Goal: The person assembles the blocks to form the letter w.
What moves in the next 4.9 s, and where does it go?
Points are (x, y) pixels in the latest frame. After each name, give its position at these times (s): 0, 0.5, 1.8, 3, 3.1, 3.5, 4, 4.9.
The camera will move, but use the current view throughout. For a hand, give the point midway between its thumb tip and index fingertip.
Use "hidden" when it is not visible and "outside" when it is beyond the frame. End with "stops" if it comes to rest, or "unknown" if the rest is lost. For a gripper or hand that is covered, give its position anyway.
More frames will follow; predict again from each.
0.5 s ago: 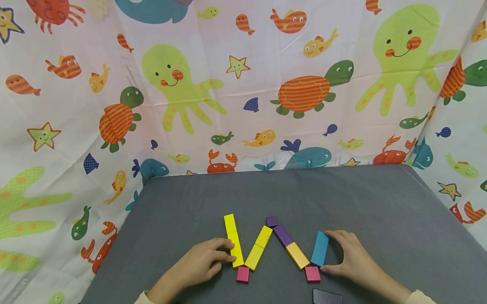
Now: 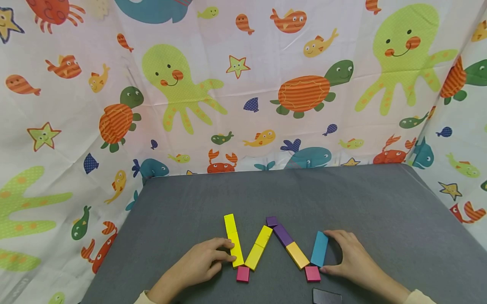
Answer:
dark brown rectangular block: (327, 297) (327, 297) (327, 298) (327, 264) (327, 248) (338, 220) (333, 222) (327, 223)
right hand: (322, 250) (321, 248) (324, 296) (327, 260) (328, 247) (331, 222) (326, 222) (325, 220)

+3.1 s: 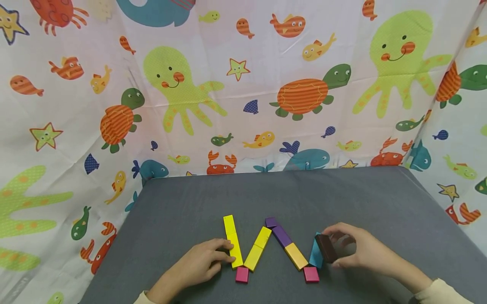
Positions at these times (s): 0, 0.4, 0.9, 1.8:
dark brown rectangular block: (326, 248) (336, 221) (331, 223) (326, 224)
right hand: (326, 247) (330, 222) (324, 223) (323, 221)

